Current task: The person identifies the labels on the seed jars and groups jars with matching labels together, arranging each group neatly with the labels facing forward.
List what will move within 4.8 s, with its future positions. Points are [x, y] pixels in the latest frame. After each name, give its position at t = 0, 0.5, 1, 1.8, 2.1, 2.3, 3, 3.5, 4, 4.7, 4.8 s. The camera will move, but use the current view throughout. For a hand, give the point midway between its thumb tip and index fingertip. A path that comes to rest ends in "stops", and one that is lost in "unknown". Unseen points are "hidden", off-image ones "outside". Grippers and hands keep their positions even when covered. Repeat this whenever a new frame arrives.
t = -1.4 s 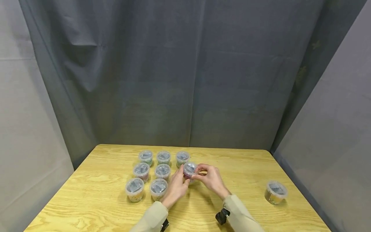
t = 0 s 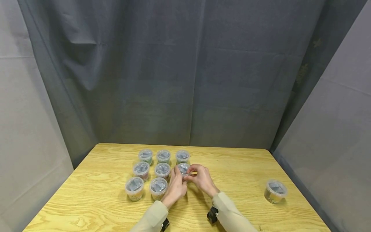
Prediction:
clear lidded seed jar with orange label: [275, 191] [275, 191] [275, 191] [275, 191] [275, 191] [275, 191] [274, 191] [274, 190] [267, 189] [241, 178] [237, 177]
left hand: [186, 171] [187, 168] [199, 165] [227, 173] [235, 173] [243, 177] [267, 189] [274, 194] [267, 191] [244, 177] [240, 175]
right hand: [191, 174] [193, 171] [210, 168] [240, 170] [249, 171] [255, 171] [276, 179] [274, 184] [268, 183] [244, 172] [242, 170]

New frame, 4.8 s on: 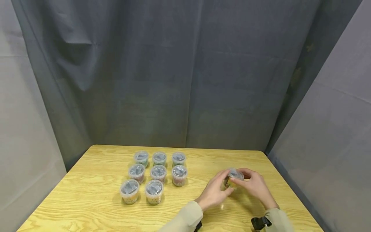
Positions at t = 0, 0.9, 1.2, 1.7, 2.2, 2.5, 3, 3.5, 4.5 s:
clear lidded seed jar with orange label: [234, 179] [221, 174] [219, 174] [213, 171] [213, 171] [210, 171] [209, 171] [208, 170] [201, 173]
left hand: [236, 176] [224, 172] [222, 171] [217, 168] [215, 168] [215, 168] [212, 168] [211, 167] [205, 170]
right hand: [238, 172] [227, 168] [225, 169] [223, 169] [222, 168] [221, 169] [220, 169] [218, 169] [213, 172]

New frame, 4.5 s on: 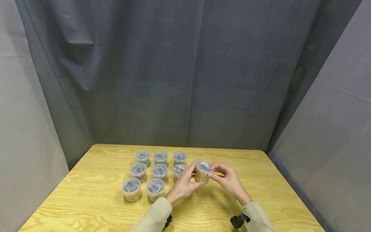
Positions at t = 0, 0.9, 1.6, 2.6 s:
clear lidded seed jar with orange label: [202, 171] [193, 181] [183, 189] [179, 190]
left hand: [206, 168] [197, 177] [188, 186] [184, 186]
right hand: [214, 171] [204, 183] [193, 191] [187, 191]

